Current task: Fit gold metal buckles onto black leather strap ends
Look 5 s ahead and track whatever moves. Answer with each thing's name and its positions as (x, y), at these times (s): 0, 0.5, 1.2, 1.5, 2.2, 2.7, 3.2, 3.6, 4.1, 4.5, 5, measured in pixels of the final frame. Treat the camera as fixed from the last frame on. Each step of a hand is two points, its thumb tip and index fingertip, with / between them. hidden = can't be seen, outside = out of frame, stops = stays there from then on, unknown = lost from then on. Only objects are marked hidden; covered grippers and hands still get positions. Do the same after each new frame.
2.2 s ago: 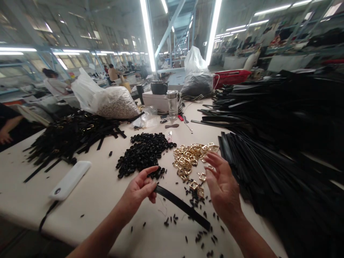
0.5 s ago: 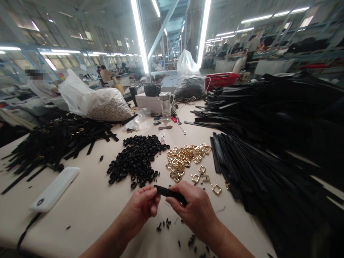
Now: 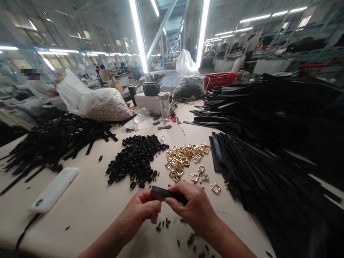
black leather strap: (172, 196) (162, 197) (170, 192) (169, 195) (176, 188) (173, 186) (174, 190) (167, 197) (168, 194) (170, 189) (180, 181)
left hand: (160, 203)/(162, 201) (158, 196)/(157, 197) (160, 185)/(158, 191) (161, 187)/(161, 188) (162, 193)/(162, 200) (167, 180)/(163, 189) (176, 161)/(174, 169) (170, 152)/(171, 153) (161, 149)/(162, 149) (166, 148)/(168, 147) (167, 171)/(163, 172)
right hand: (170, 199)/(169, 197) (169, 197)/(168, 200) (168, 195)/(169, 189) (170, 194)/(171, 199) (180, 187)/(179, 192) (175, 187)/(174, 184) (180, 194)/(183, 201) (174, 199)/(179, 208) (174, 195)/(178, 201) (177, 190)/(180, 197) (183, 180)/(183, 187)

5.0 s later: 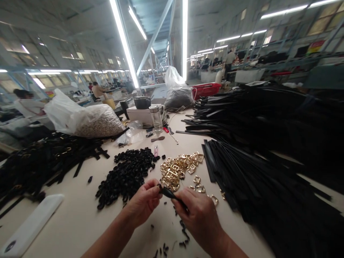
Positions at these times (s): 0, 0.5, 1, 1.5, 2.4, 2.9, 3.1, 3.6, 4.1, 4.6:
black leather strap: (174, 197) (173, 195) (173, 197) (177, 205) (196, 192) (181, 181) (181, 182) (181, 180) (178, 186) (181, 181)
gold metal buckle: hidden hidden hidden hidden (164, 175) (160, 175) (162, 177) (168, 182) (167, 174) (168, 174)
small black keeper loop: (160, 188) (162, 190) (167, 194) (170, 201) hidden hidden hidden hidden hidden hidden
left hand: (160, 188)/(157, 189) (163, 188)/(159, 190) (169, 199)/(166, 196) (171, 200)/(171, 205) (166, 177)/(166, 180) (160, 174)/(159, 177) (161, 176)/(158, 178) (165, 181)/(163, 177) (165, 171)/(161, 167) (166, 173)/(162, 169)
right hand: (177, 196)/(177, 204) (176, 195)/(178, 203) (169, 201)/(170, 196) (176, 205)/(178, 207) (189, 180)/(191, 187) (185, 183)/(184, 190) (185, 184)/(181, 190) (184, 184)/(181, 189) (178, 189)/(173, 185) (183, 185)/(177, 182)

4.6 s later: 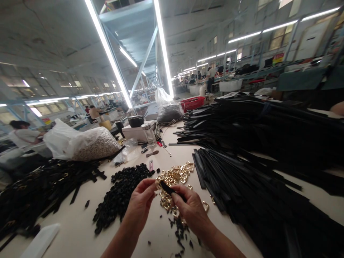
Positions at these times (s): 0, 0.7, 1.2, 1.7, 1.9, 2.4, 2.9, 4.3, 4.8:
black leather strap: (170, 190) (167, 194) (171, 199) (171, 196) (173, 197) (171, 204) (174, 204) (174, 209) (170, 206)
gold metal buckle: (158, 184) (158, 185) (161, 194) (162, 194) (167, 196) (164, 201) (167, 201) (168, 205) (162, 203)
left hand: (156, 184)/(153, 181) (158, 184)/(156, 182) (161, 189)/(162, 189) (161, 190)/(162, 186) (166, 194)/(165, 190) (163, 198)/(163, 193) (168, 203)/(165, 201) (167, 203)/(168, 204) (160, 196)/(160, 198)
right hand: (172, 193)/(168, 191) (169, 197)/(165, 196) (172, 201)/(168, 203) (171, 199)/(169, 201) (170, 200)/(168, 203) (168, 205)/(165, 213) (167, 206)/(172, 216) (170, 208)/(174, 218) (171, 210)/(170, 218)

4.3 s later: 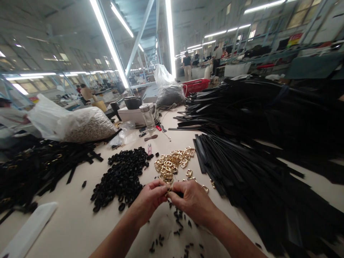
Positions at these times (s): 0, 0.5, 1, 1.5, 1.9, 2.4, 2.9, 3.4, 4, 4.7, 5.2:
black leather strap: (175, 193) (171, 191) (170, 186) (172, 187) (171, 186) (172, 187) (173, 184) (166, 198) (166, 198) (165, 176) (168, 166)
gold metal buckle: (169, 189) (162, 187) (169, 186) (170, 184) (168, 186) (169, 185) (171, 183) (172, 194) (169, 196) (162, 184) (168, 182)
left hand: (168, 188)/(169, 189) (161, 180)/(160, 182) (170, 187)/(168, 183) (170, 186)/(169, 180) (165, 185)/(165, 182) (168, 186)/(165, 183) (167, 188)/(169, 184) (170, 196)/(167, 193) (168, 198)/(165, 195) (162, 188)/(162, 185) (170, 189)/(173, 187)
right hand: (170, 192)/(175, 202) (172, 195)/(171, 202) (172, 190)/(171, 197) (172, 188)/(172, 194) (172, 187)/(168, 191) (171, 189)/(171, 195) (174, 184)/(179, 192) (173, 187)/(183, 198) (172, 188)/(184, 198) (167, 191)/(165, 185) (166, 183)/(163, 179)

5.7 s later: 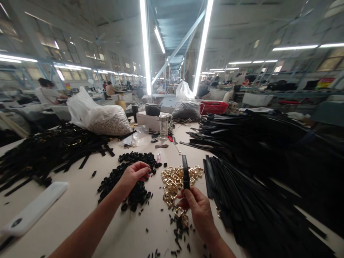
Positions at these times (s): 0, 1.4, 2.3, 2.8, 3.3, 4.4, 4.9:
black leather strap: (186, 176) (170, 186) (169, 185) (163, 192) (162, 191) (165, 188) (156, 178)
small black keeper loop: (149, 171) (166, 195) (170, 199) (166, 195) hidden hidden hidden
left hand: (151, 169)/(150, 170) (168, 193)/(167, 193) (171, 205)/(171, 202) (165, 188)/(167, 190) (171, 199)/(170, 194) (171, 196)/(171, 193) (159, 183)/(159, 183)
right hand: (185, 190)/(182, 193) (171, 201)/(169, 206) (169, 204)/(168, 206) (171, 203)/(170, 210) (173, 200)/(173, 209) (173, 200)/(173, 212) unknown

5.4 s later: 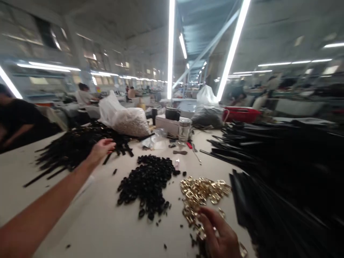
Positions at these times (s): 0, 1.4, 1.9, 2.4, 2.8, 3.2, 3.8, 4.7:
black leather strap: hidden hidden hidden (237, 196) (230, 193) (228, 205) (224, 207) (188, 218)
black leather strap: hidden hidden hidden hidden (237, 181) (226, 198) (227, 203) (243, 235)
right hand: (205, 220)/(201, 213) (230, 211)/(223, 205) (243, 217)/(236, 209) (236, 203)/(242, 204) (230, 198)/(233, 197) (233, 215)/(229, 213) (230, 218)/(225, 216) (190, 221)/(188, 218)

